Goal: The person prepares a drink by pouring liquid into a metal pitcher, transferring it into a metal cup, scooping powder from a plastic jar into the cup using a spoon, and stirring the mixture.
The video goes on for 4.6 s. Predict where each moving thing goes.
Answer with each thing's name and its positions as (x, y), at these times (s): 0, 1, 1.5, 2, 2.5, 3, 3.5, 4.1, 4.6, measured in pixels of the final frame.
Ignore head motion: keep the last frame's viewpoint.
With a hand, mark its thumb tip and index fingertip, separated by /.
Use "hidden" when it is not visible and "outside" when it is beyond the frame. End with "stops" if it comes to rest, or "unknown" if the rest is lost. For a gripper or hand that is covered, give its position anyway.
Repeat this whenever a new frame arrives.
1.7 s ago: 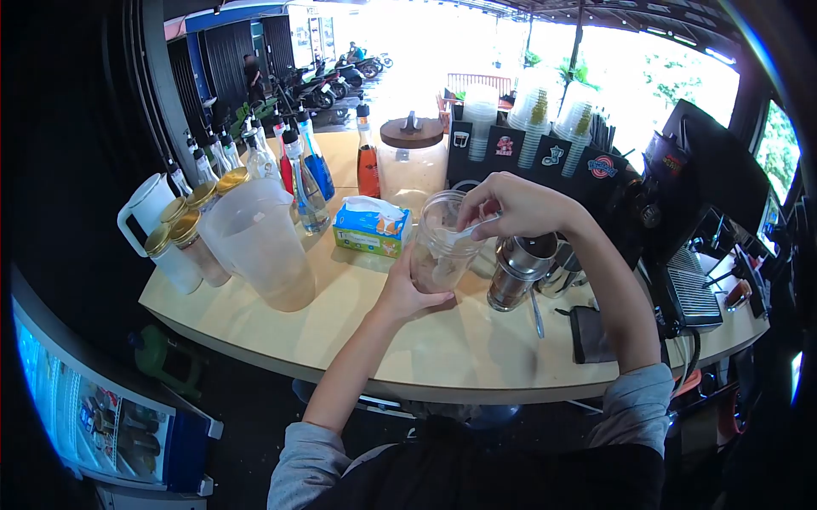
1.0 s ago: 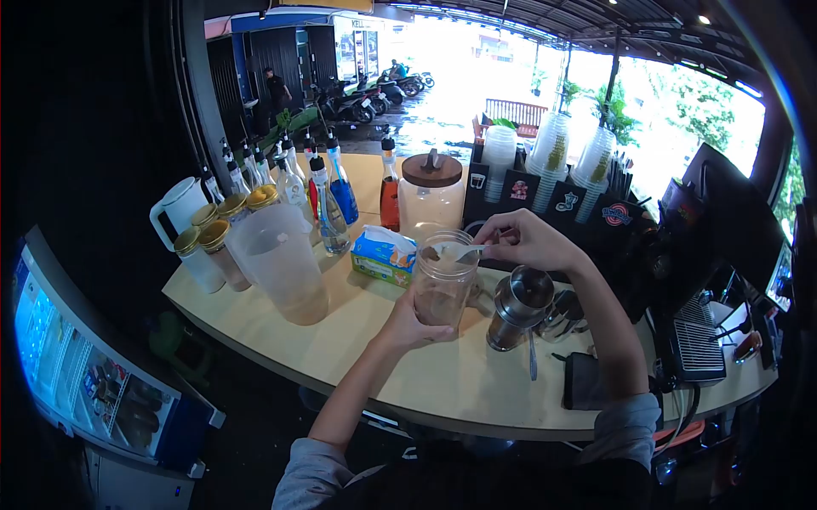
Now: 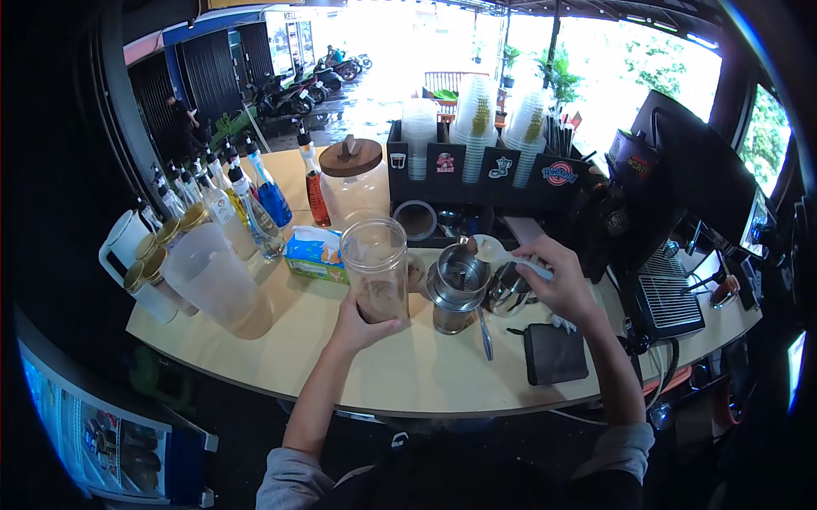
white plastic spoon: (508, 258) (514, 256) (494, 269) (489, 269) (488, 271) (483, 270) (383, 244) (375, 288) (375, 288)
left hand: (400, 324)/(380, 281) (398, 325)/(377, 277) (400, 325)/(380, 281) (401, 323)/(379, 280) (402, 325)/(380, 280) (400, 324)/(375, 277) (395, 322)/(365, 273) (365, 302)/(330, 273) (467, 305)/(446, 248)
right hand: (522, 268)/(519, 251) (525, 270)/(521, 255) (510, 282)/(505, 268) (504, 284)/(498, 272) (503, 286)/(497, 275) (501, 284)/(496, 273) (402, 239)/(391, 234) (468, 227)/(467, 219) (550, 288)/(550, 275)

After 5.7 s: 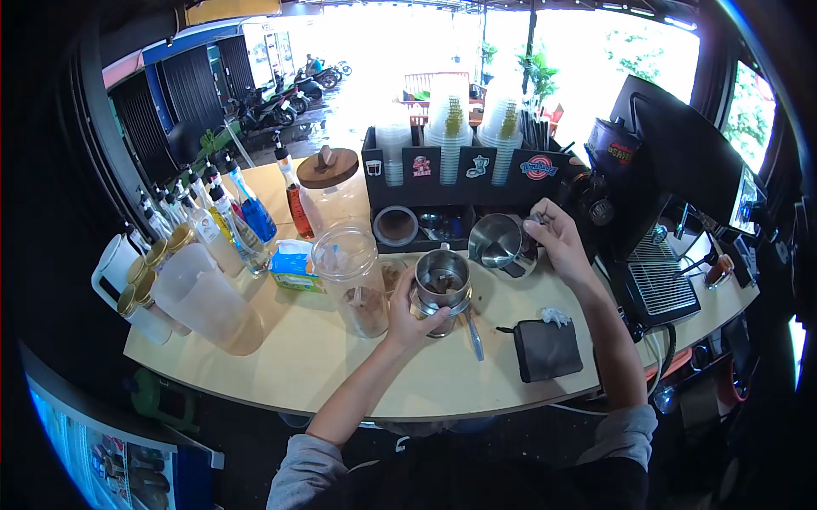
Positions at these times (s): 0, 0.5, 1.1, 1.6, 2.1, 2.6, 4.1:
steel pitcher with handle: (502, 244) (469, 235) (458, 233) (462, 232) (457, 229) (452, 227) (441, 227)
right hand: (526, 221)/(532, 224) (482, 213)/(499, 209) (471, 217)/(487, 206) (477, 217)/(494, 208) (475, 216)/(490, 206) stops

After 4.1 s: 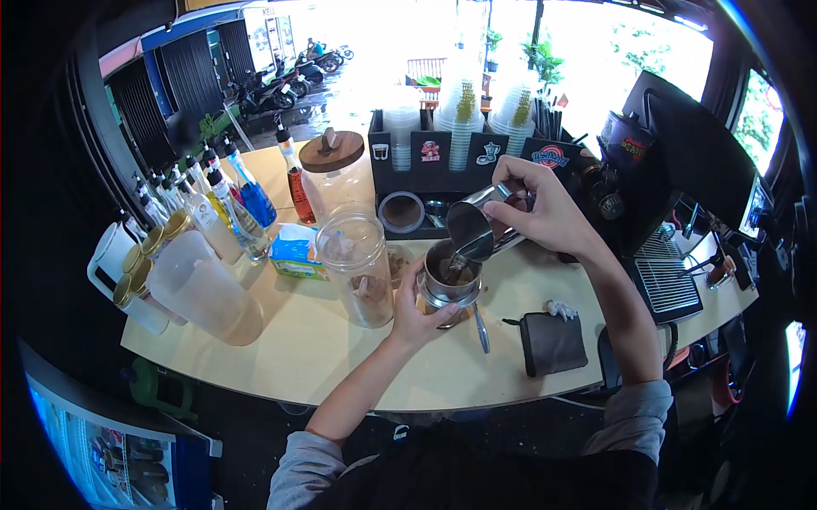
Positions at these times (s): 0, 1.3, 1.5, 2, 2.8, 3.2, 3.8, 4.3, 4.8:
steel pitcher with handle: (481, 224) (492, 223) (519, 230) (510, 265) (497, 284) stops
long metal spoon: (480, 326) (480, 326) (480, 326) (480, 326) (486, 321) (545, 252) (482, 266) (487, 271) (493, 271)
right hand: (490, 207)/(506, 196) (499, 207)/(517, 201) (532, 210)/(545, 212) (532, 251)/(538, 257) (487, 331)/(480, 324) (552, 264)/(547, 259) (481, 274)/(474, 266) (487, 279)/(480, 269) (490, 279)/(481, 267)

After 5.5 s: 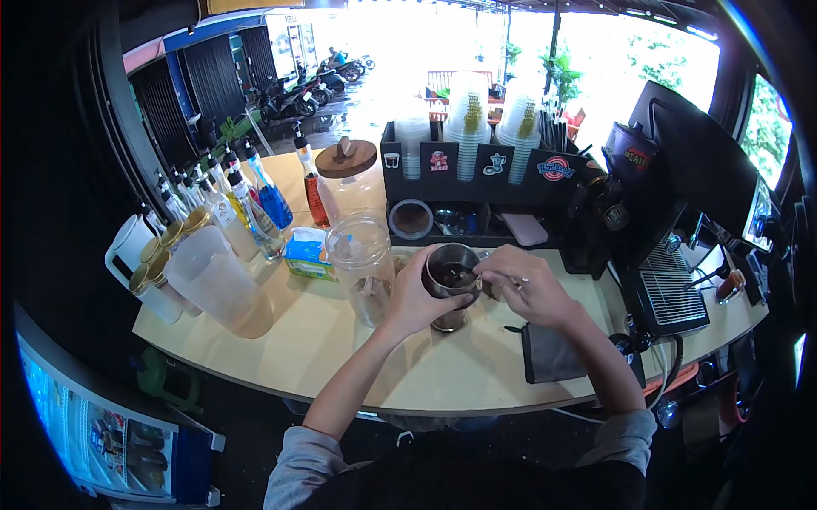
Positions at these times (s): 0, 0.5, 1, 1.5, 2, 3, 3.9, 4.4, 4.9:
long metal spoon: (485, 273) (476, 282) (486, 270) (491, 266) (491, 256) (481, 274) (475, 292) (476, 283) (472, 270)
left hand: (470, 298)/(447, 248) (465, 297)/(450, 236) (458, 298)/(451, 230) (452, 299)/(454, 229) (454, 299)/(457, 231) (466, 294)/(451, 241) (467, 297)/(452, 239) (467, 294)/(450, 233) (463, 294)/(445, 233)
right hand: (484, 278)/(479, 270) (484, 298)/(475, 279) (494, 297)/(479, 279) (495, 283)/(486, 269) (503, 263)/(490, 262) (491, 296)/(480, 272) (491, 315)/(477, 290) (491, 312)/(476, 287) (485, 307)/(474, 280)

